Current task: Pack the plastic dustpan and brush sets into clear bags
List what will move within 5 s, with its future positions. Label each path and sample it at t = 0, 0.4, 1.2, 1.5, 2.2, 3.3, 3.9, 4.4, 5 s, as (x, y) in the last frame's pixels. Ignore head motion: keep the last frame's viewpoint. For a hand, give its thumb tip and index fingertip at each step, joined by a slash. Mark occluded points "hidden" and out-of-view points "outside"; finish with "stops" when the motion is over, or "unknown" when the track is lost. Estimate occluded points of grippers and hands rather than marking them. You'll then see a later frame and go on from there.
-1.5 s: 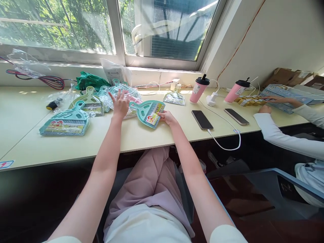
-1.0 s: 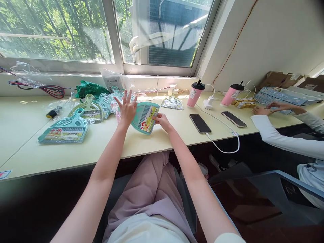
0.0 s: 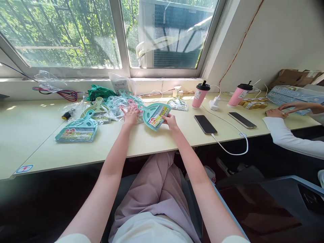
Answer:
teal dustpan and brush set: (156, 115) (157, 115) (154, 115) (155, 114) (165, 105) (161, 106) (165, 103) stops
left hand: (138, 115)/(141, 112) (138, 114)/(141, 109) (147, 106)/(148, 100) (155, 111)/(159, 107) (155, 108)/(157, 114) (133, 100)/(148, 100) (161, 113)/(145, 100) (161, 111)/(145, 102) (159, 109)/(147, 100)
right hand: (160, 116)/(162, 115) (159, 116)/(162, 115) (154, 116)/(158, 115) (154, 114)/(158, 115) (168, 109)/(168, 110) (165, 111)/(167, 111) (168, 111)/(170, 110) (167, 110)/(168, 109) (169, 109)/(168, 108)

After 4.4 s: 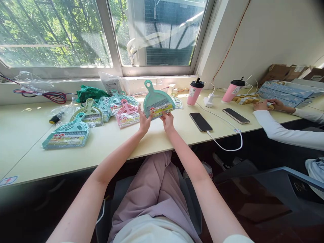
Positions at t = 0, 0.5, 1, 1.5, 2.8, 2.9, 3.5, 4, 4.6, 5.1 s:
teal dustpan and brush set: (158, 103) (159, 102) (158, 102) (158, 102) (167, 105) (167, 102) (157, 104) stops
right hand: (161, 110)/(163, 109) (163, 108)/(163, 107) (162, 110)/(163, 109) (162, 110)/(163, 108) (171, 110)/(172, 108) (171, 108)/(171, 106) (164, 109)/(164, 108) (165, 110)/(164, 111) (164, 112)/(164, 111) (165, 112)/(164, 114)

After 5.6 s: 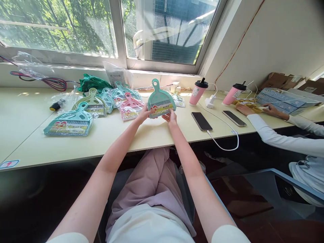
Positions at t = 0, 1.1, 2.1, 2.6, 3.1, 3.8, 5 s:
teal dustpan and brush set: (160, 102) (162, 109) (166, 109) (170, 106) (165, 106) (162, 107) (132, 92)
left hand: (156, 111)/(154, 103) (156, 117)/(155, 114) (158, 117)/(156, 109) (163, 121)/(160, 104) (154, 107)/(152, 109) (158, 113)/(153, 110) (141, 103)/(136, 93)
right hand: (168, 107)/(166, 110) (174, 113)/(173, 116) (172, 112)/(173, 110) (176, 112)/(174, 112) (170, 113)/(170, 113) (170, 113)/(169, 112) (170, 106)/(173, 100)

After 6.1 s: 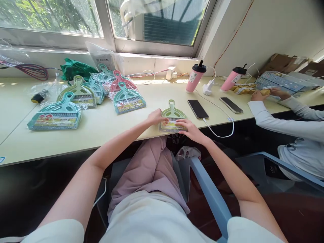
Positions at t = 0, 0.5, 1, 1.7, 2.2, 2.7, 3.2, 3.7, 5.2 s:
light green dustpan: (172, 117) (154, 97) (146, 91) (142, 93) (151, 93) (144, 98) (142, 105) (161, 87) (156, 108)
light green hand brush: (172, 118) (154, 99) (147, 93) (143, 94) (152, 94) (145, 99) (143, 106) (161, 88) hidden
colorful paper label: (171, 126) (151, 105) (147, 98) (146, 99) (155, 99) (148, 103) (148, 107) (164, 93) (174, 105)
clear plastic bag: (172, 120) (153, 101) (145, 96) (142, 97) (148, 96) (134, 97) (125, 91) (106, 90) (105, 90)
right hand: (179, 132)/(173, 126) (159, 109)/(157, 109) (153, 102)/(150, 105) (150, 101)/(153, 102) (155, 98)/(158, 98) (148, 102)/(152, 101) (150, 107)/(150, 105) (162, 95)/(165, 96) unknown

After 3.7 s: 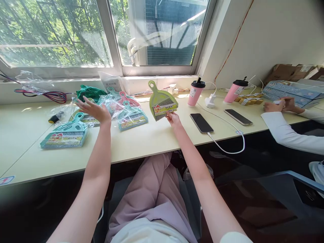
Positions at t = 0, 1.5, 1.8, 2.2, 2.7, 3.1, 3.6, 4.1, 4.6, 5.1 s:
light green dustpan: (162, 104) (159, 123) (156, 129) (159, 128) (155, 120) (156, 119) (157, 120) (155, 120) (158, 117) (157, 120)
light green hand brush: (163, 105) hidden (189, 130) (189, 131) (165, 121) (157, 118) (157, 120) (156, 119) (158, 117) (157, 120)
colorful paper label: (166, 109) (177, 119) stops
left hand: (110, 98)/(100, 95) (151, 116)/(150, 119) (154, 117)/(153, 111) (152, 118)/(153, 118) (152, 111)/(153, 108) (153, 113)/(155, 109) (150, 113)/(151, 115) (149, 112)/(151, 114) (152, 112)/(154, 112) (151, 113)/(153, 113)

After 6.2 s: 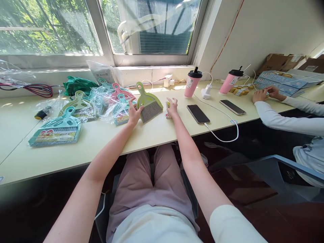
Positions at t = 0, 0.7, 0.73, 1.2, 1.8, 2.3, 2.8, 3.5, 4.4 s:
colorful paper label: (168, 108) (167, 100) (166, 100) (158, 105) (153, 108) stops
left hand: (144, 104)/(137, 98) (142, 102)/(134, 96) (142, 102)/(136, 97) (141, 104)/(140, 104) (143, 101)/(138, 99) (151, 108)/(142, 97) (146, 108)/(140, 98) (148, 105)/(142, 96) (149, 109)/(142, 97)
right hand: (169, 108)/(167, 99) (168, 94)/(166, 99) (167, 95)/(165, 100) (156, 103)/(160, 107) (152, 106)/(155, 111) (151, 105)/(156, 110) (153, 104)/(157, 109) (155, 106)/(158, 106) (154, 106)/(158, 105)

